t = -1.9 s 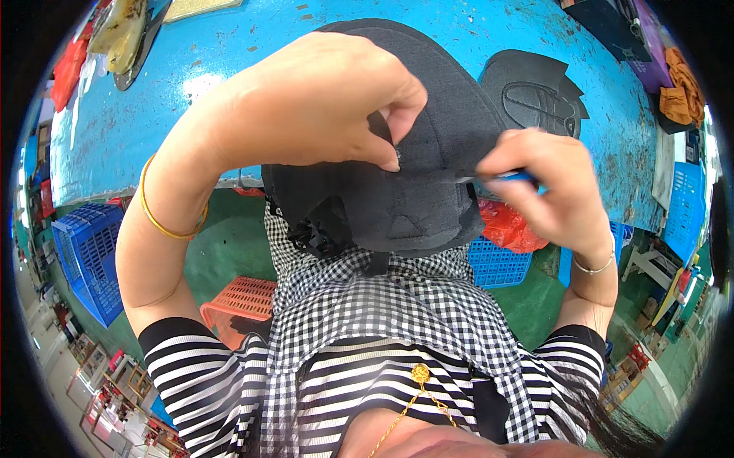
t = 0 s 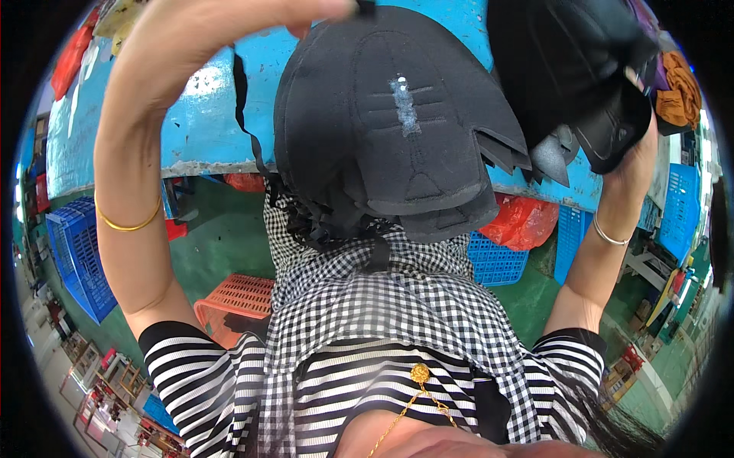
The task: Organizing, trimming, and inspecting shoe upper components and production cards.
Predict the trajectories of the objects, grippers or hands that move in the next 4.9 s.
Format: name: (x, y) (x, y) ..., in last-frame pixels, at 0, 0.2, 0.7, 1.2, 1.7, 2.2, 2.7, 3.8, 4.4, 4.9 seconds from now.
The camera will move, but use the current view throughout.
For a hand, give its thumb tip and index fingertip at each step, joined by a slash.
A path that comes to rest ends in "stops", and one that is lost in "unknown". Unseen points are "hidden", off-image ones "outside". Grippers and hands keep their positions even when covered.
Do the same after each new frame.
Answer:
black shoe upper: (570, 74) (557, 102) stops
black tape strip: (241, 92) (260, 115) (395, 89) (378, 61) (381, 65) (372, 45) (304, 57) (258, 147) (253, 150) (253, 153)
blue-handled thread snips: hidden (616, 123) (458, 137) (421, 103) (413, 89) (365, 154) (399, 135) (404, 90) (414, 79) (435, 72)
left hand: outside (380, 91)/(377, 86) (395, 106)/(383, 86) (391, 82)/(375, 67) (382, 81)/(377, 66) (385, 59)/(385, 50) (329, 58)/(323, 51) (392, 169)/(389, 159) (388, 165)/(386, 155) (401, 159)/(395, 150)
right hand: (629, 97)/(614, 72) (610, 126)/(602, 119) (477, 146)/(478, 129) (452, 113)/(452, 98) (436, 92)/(445, 70) (378, 164)/(399, 112) (416, 135)/(405, 100) (408, 96)/(413, 79) (407, 82)/(419, 74) (413, 70)/(427, 62)

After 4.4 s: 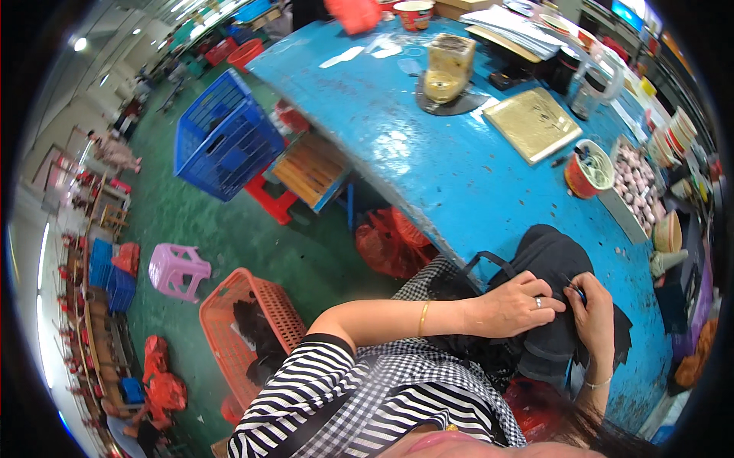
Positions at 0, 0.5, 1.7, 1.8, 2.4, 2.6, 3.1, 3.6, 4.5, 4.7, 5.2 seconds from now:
black tape strip: (486, 256) (486, 258) (489, 254) (494, 253) (489, 256) (489, 256) (489, 256) (489, 256) (475, 274) (467, 280) (498, 366)
blue-handled thread snips: (576, 292) (584, 295) (590, 282) stops
left hand: (540, 322)/(542, 317) (549, 324)/(549, 318) (548, 313)/(554, 306) (549, 311)/(554, 304) (543, 316)/(551, 309) (543, 317)/(550, 311) (543, 317)/(551, 310) (543, 317)/(550, 311) (523, 352)/(522, 347) (522, 360)/(522, 355) (511, 379)/(511, 374)
right hand: (572, 291)/(579, 291) (578, 287)/(585, 288) (586, 278)/(589, 281) (587, 278)/(590, 280) (583, 278)/(587, 281) stops

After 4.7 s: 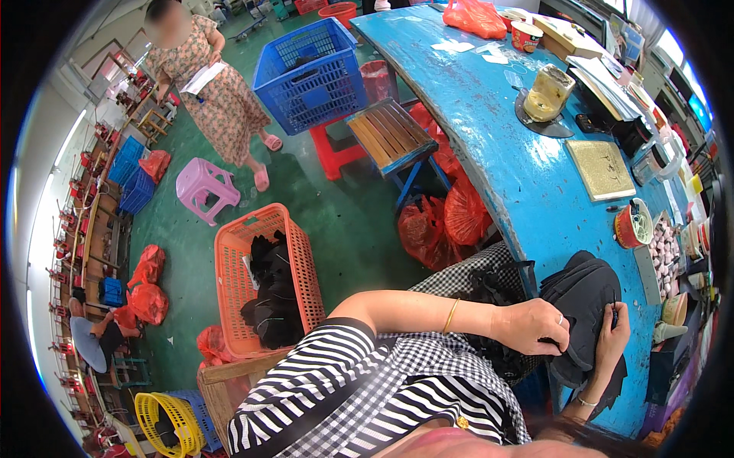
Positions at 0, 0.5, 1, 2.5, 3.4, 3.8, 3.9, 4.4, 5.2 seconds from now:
black tape strip: (529, 269) (538, 353) (511, 320) (517, 275) (517, 279) (516, 286) stops
blue-handled thread snips: (614, 315) (612, 313) (613, 316) (611, 331) (610, 336) stops
left hand: (554, 355)/(556, 349) (546, 368)/(547, 363) (521, 336)/(525, 330) (515, 279)/(515, 278) (514, 283)/(513, 284) (513, 288)/(513, 289) stops
right hand: (611, 306)/(612, 312) (608, 305)/(612, 310) (609, 306)/(612, 312) (608, 318)/(611, 326) (607, 325)/(609, 333) stops

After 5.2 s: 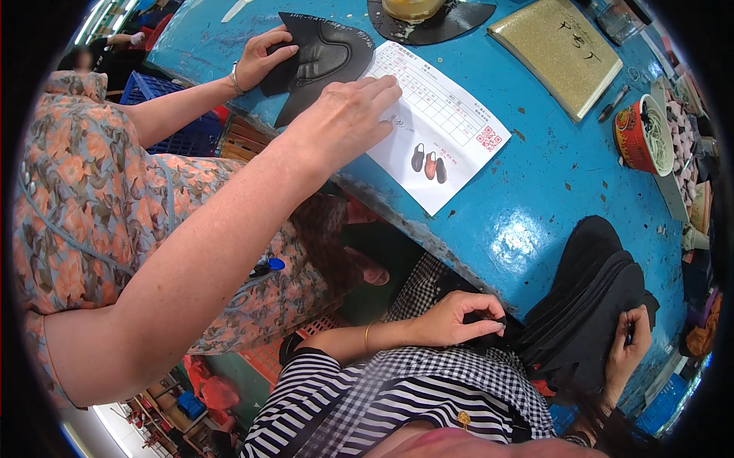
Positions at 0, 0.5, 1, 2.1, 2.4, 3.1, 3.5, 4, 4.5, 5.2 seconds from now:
black tape strip: (491, 319) (489, 318) (488, 316) (476, 324) (463, 334) (460, 335) (471, 327) (528, 266) stops
blue-handled thread snips: (630, 332) (632, 333) (631, 335) (629, 328) (615, 339) (586, 359) (596, 362) (592, 366) stops
left hand: (496, 329)/(498, 326) (496, 329)/(498, 326) (495, 328)/(497, 325) (482, 333)/(484, 330) (469, 342)/(472, 340) (469, 345)/(471, 342) (476, 337)/(478, 335) (528, 277)/(532, 266) stops
right hand: (625, 315)/(629, 325) (627, 317)/(631, 326) (627, 319)/(630, 327) (625, 315)/(630, 322) (620, 341)/(625, 332) (572, 361)/(610, 319) (580, 365)/(615, 319) (588, 368)/(611, 318) (593, 375)/(612, 318) (594, 372)/(613, 317)

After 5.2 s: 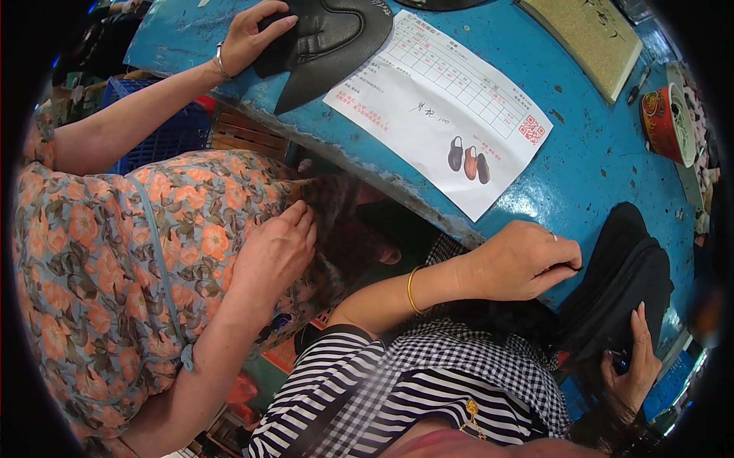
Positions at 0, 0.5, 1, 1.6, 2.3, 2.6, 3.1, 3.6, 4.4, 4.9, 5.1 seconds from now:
black shoe upper: (625, 300) (625, 300) (625, 300) (625, 300) (625, 300) (651, 317) (656, 331) (658, 347) stops
black tape strip: (564, 267) (559, 263) (556, 259) (557, 252) (555, 236) (542, 225) (536, 207) (411, 133) hidden hidden hidden
blue-handled thread snips: (618, 358) (617, 356) (616, 354) (609, 345) (624, 352) (646, 370) (653, 348) (656, 337) (654, 335) (655, 331) (655, 329)
white printed production card: (438, 111) (438, 111) (438, 111) (438, 111) (438, 111) (438, 111) (438, 111) (438, 111) (452, 100) (501, 100) (536, 130)
left hand: (568, 276)/(569, 266) (564, 273)/(566, 262) (563, 274)/(565, 261) (561, 264)/(563, 255) (559, 243)/(557, 241) (551, 229)/(548, 229) (537, 209)/(536, 209) (446, 142)/(416, 109) (465, 175)/(447, 149) (425, 164)/(444, 134) (424, 222)/(425, 170)
right hand: (617, 360)/(638, 310) (616, 358)/(637, 310) (616, 357)/(638, 310) (610, 352)/(636, 311) (613, 355)/(634, 328) (639, 359)/(646, 343) (670, 331)/(665, 325) (656, 331)/(654, 325) (649, 328)/(652, 321) (647, 328)/(651, 322) (654, 326)/(651, 320)

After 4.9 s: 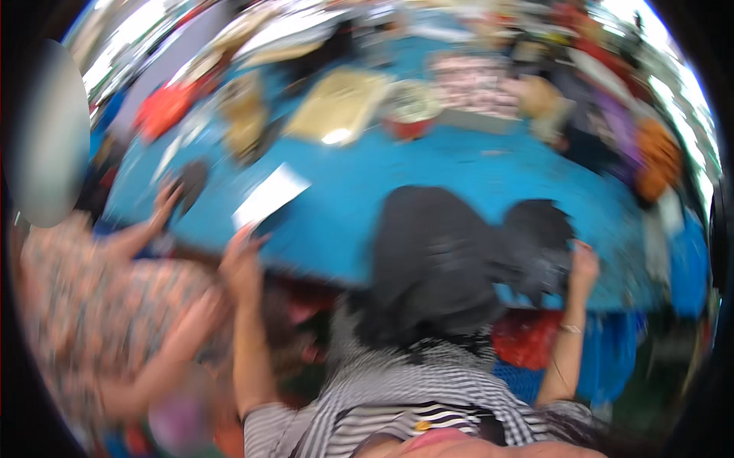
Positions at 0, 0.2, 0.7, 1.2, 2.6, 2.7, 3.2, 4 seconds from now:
blue-handled thread snips: (581, 243) (577, 241) (547, 272) (568, 269) (581, 269) (583, 269) (588, 265) (613, 222)
white printed production card: (271, 198) (258, 202) (434, 228) (457, 237) (468, 283) (474, 281) (490, 276) (618, 158)
left hand: (248, 245)/(249, 227) (222, 252)/(217, 235) (415, 304)/(430, 303) (318, 337)/(290, 232) (387, 304)/(399, 292) (391, 307)/(404, 294) (405, 301)/(418, 295) (292, 275)/(311, 274)
right hand: (575, 250)/(577, 242) (570, 240)/(565, 240) (533, 280)/(521, 245) (533, 283)/(521, 261) (557, 266)/(550, 256) (560, 266)/(552, 257) (566, 260)/(559, 248) (610, 207)/(603, 198)

